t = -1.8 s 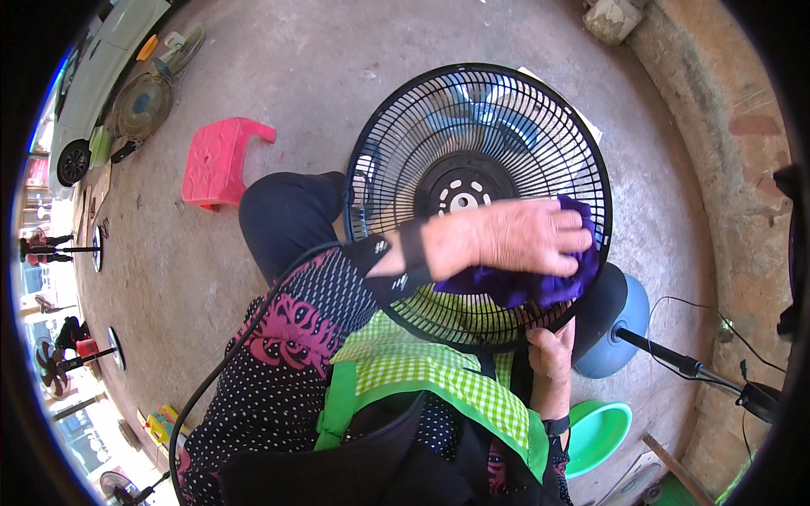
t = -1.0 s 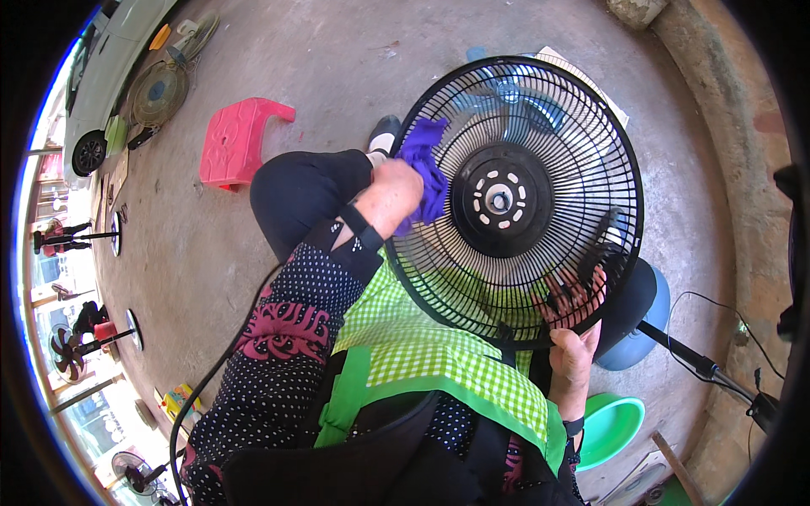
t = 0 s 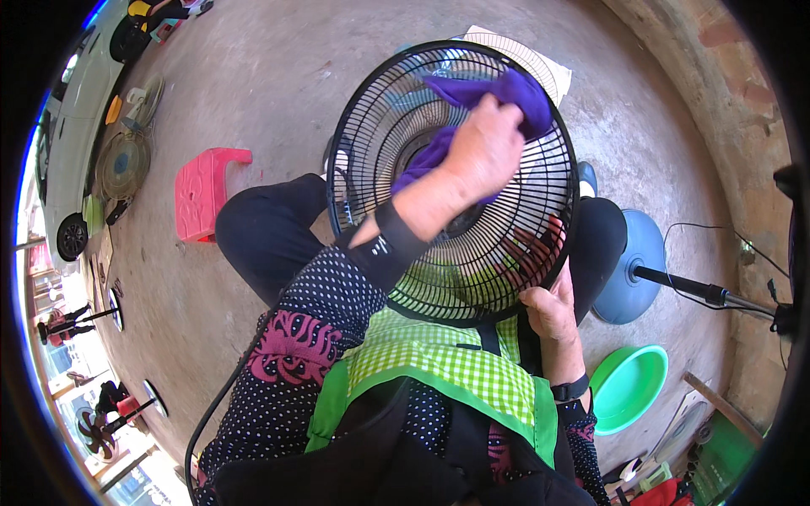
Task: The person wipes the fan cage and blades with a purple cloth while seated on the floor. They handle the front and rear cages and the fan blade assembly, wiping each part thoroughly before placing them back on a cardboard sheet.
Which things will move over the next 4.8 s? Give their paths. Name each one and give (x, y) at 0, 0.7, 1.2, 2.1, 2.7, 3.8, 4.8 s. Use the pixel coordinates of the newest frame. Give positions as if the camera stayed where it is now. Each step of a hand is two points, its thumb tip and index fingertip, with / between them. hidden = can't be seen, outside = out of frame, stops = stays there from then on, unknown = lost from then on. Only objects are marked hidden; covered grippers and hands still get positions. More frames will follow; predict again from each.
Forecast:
black plastic rear fan cage: (448, 181) (440, 177) (446, 183) (463, 180) (483, 173) (497, 167) (490, 169)
purple cloth: (487, 108) (427, 241) (385, 226) (428, 212) (424, 205) (431, 173) (360, 143)
left hand: (514, 134)/(515, 123) (403, 290)/(417, 289) (415, 243)/(416, 191) (421, 173)/(448, 145) (308, 111)/(313, 92) (343, 158)/(359, 85) (310, 118)/(353, 90)
right hand: (525, 298)/(546, 220) (529, 294)/(554, 220) (533, 298)/(556, 222) (552, 332)/(579, 253) (555, 335)/(586, 259) (437, 229)/(385, 211) (352, 172)/(375, 120)

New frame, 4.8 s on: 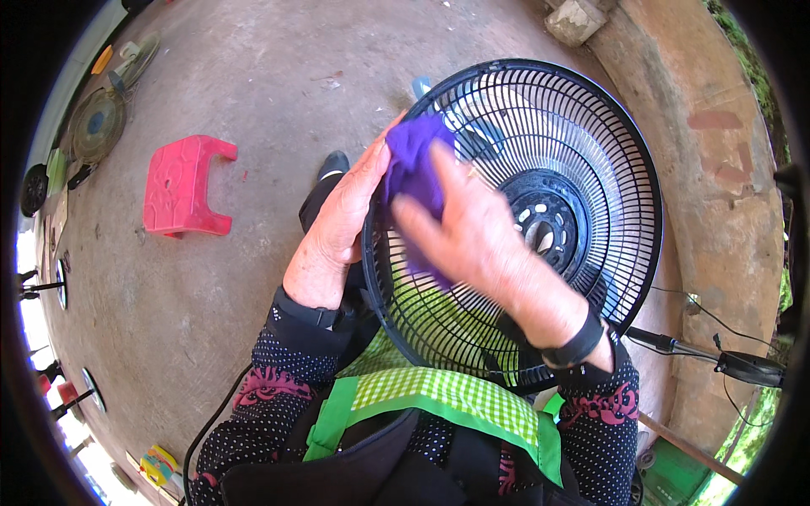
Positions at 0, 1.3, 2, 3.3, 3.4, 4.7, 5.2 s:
black plastic rear fan cage: (532, 228) (491, 212) (537, 217) (539, 216) (538, 217) (542, 234) (543, 229)
purple cloth: (418, 177) (450, 216) (517, 224) (509, 270) (517, 282) (510, 317) (512, 251)
left hand: (383, 140)/(414, 121) (353, 154)/(377, 140) (406, 158)/(412, 118) (405, 152)/(419, 120) (404, 155)/(413, 122) (394, 207)/(400, 131) (393, 206)/(399, 125)
right hand: (408, 204)/(434, 159) (623, 362)/(645, 349) (499, 307)/(466, 275) (442, 326)/(422, 294) (463, 349)/(434, 328) (515, 363)/(499, 331) (510, 258)/(487, 213)

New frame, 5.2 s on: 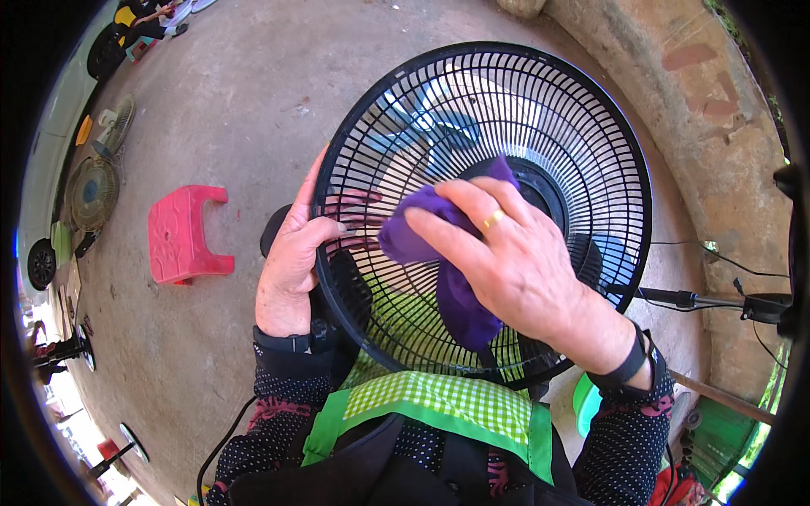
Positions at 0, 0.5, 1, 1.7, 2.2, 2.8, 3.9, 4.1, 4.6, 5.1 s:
black plastic rear fan cage: (502, 218) (498, 219) (496, 230) (490, 230) (482, 211) (457, 163) (470, 183) (475, 189) (494, 216) (492, 224)
purple cloth: (453, 253) (380, 189) (517, 135) (557, 230) (444, 279) (477, 258) (466, 260) (400, 251) (448, 131) (573, 200)
left hand: (341, 228)/(334, 148) (333, 230)/(334, 174) (331, 237)/(330, 151) (330, 227)/(329, 153) (328, 201)/(336, 151) (306, 194)/(302, 145) (307, 200)/(306, 149) (312, 186)/(319, 152) (331, 196)/(335, 151) (328, 209)/(327, 152)
right hand: (455, 260)/(415, 221) (328, 169)/(316, 154) (578, 81)/(564, 50) (581, 298)/(581, 250) (431, 365)/(395, 322) (519, 296)/(508, 288) (438, 333)/(415, 294) (373, 330)/(336, 293) (473, 84)/(456, 76) (607, 247)/(620, 204)

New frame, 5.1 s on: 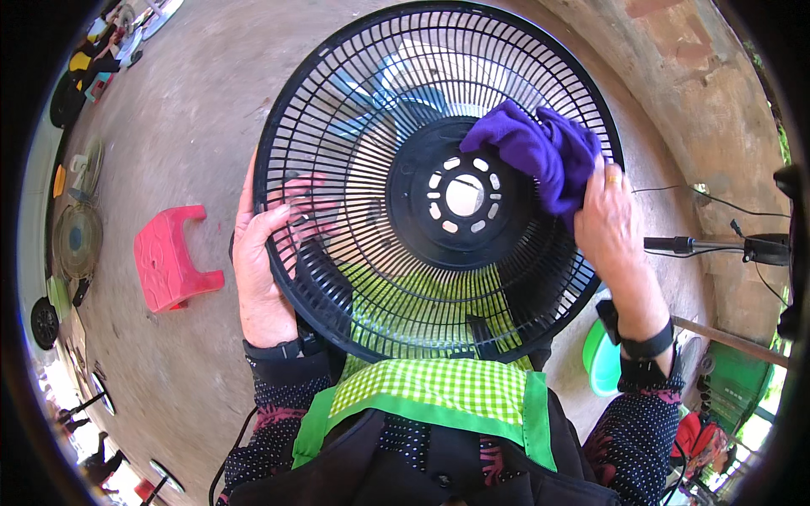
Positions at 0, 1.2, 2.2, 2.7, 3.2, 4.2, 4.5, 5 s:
black plastic rear fan cage: (459, 192) (461, 194) (451, 180) (434, 174) (451, 176) (458, 188) (454, 188) (438, 169)
purple cloth: (547, 154) (436, 106) (438, 278) (415, 259) (394, 173) (483, 268) (471, 186) (450, 245)
left hand: (283, 208)/(275, 149) (287, 222)/(277, 153) (276, 196)/(275, 153) (272, 199)/(268, 154) (283, 203)/(277, 151) (292, 210)/(284, 147) (296, 211)/(288, 145) (266, 201)/(264, 150)
right hand: (591, 200)/(599, 152) (490, 51)/(448, 28) (481, 323)/(466, 283) (438, 342)/(403, 308) (396, 223)/(379, 210) (524, 272)/(491, 240) (499, 134)/(492, 93) (459, 308)/(432, 293)

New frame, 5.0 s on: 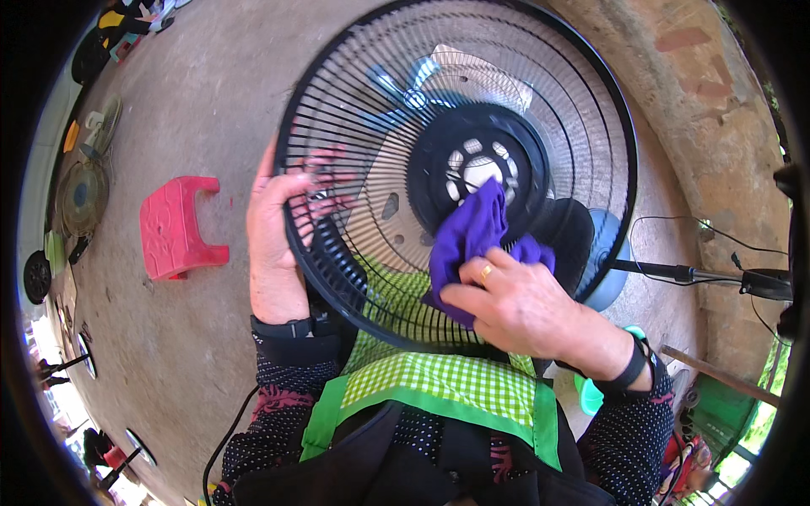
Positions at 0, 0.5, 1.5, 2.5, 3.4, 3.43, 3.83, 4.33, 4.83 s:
black plastic rear fan cage: (476, 172) outside (420, 195) (415, 216) stops
purple cloth: (478, 247) (583, 292) (562, 324) (554, 352) (545, 350) stops
blue five-blade fan propeller: (415, 101) (415, 101) (415, 101) (415, 101) (392, 99) (392, 99) (360, 51) (420, 188) (422, 208)
left hand: (299, 178)/(302, 127) (199, 102)/(201, 90) (318, 186)/(324, 173) (344, 197)/(349, 185) (343, 133)/(345, 136) (344, 132)/(345, 135) (315, 109)/(316, 104) (363, 180)/(369, 180) (359, 181)/(353, 182)
right hand: (479, 309)/(455, 291) (634, 284)/(626, 270) (608, 331)/(603, 322) (615, 382)/(605, 345) (628, 391)/(617, 365) (628, 390)/(618, 365) (628, 390)/(615, 367) stops

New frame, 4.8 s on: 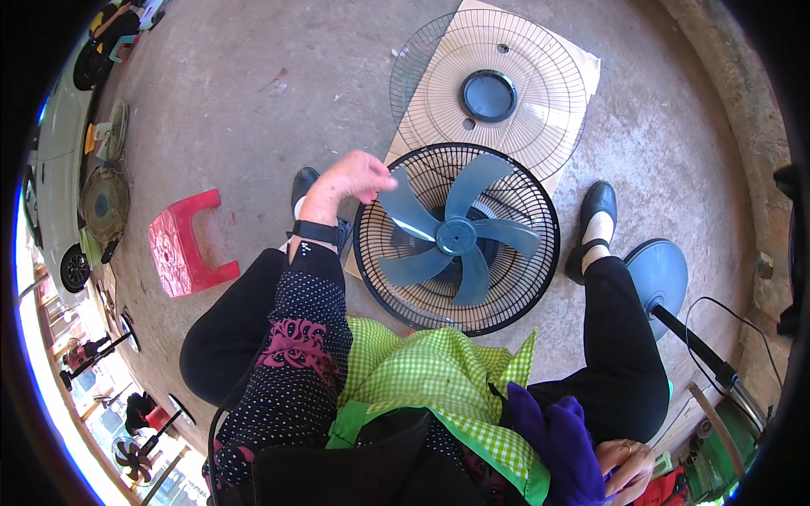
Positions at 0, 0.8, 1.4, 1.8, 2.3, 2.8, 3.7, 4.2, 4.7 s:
black plastic rear fan cage: (454, 240) (454, 240) (454, 240) (454, 240) (454, 240) (461, 214) (472, 94) (487, 108) (487, 108)
purple cloth: (557, 443) (555, 441) (565, 443) (548, 368) (550, 340) (583, 325) (580, 337) (579, 348) (559, 344)
blue five-blade fan propeller: (456, 235) (456, 235) (456, 235) (456, 235) (456, 235) (466, 204) (475, 82) (488, 99) (488, 99)
thin wire front fan cage with blue cap: (489, 96) (487, 91) outside (649, 68) (607, 87) (685, 113) (692, 141) (677, 130) (652, 106)
left hand: (392, 183)/(386, 181) (400, 113)/(402, 111) (334, 56)/(340, 58) (411, 126)/(430, 108) (348, 177)/(393, 139) (394, 248)/(394, 251) (433, 161)/(431, 152) (461, 170)/(456, 182) (552, 353)/(571, 289)
right hand: (610, 504)/(601, 491) (612, 499)/(604, 496) (641, 465)/(638, 411) (632, 354)/(601, 278) (611, 311)/(599, 255) (658, 313)/(650, 255) (662, 342)/(651, 278) (651, 350)/(637, 280) (628, 320)/(614, 258)

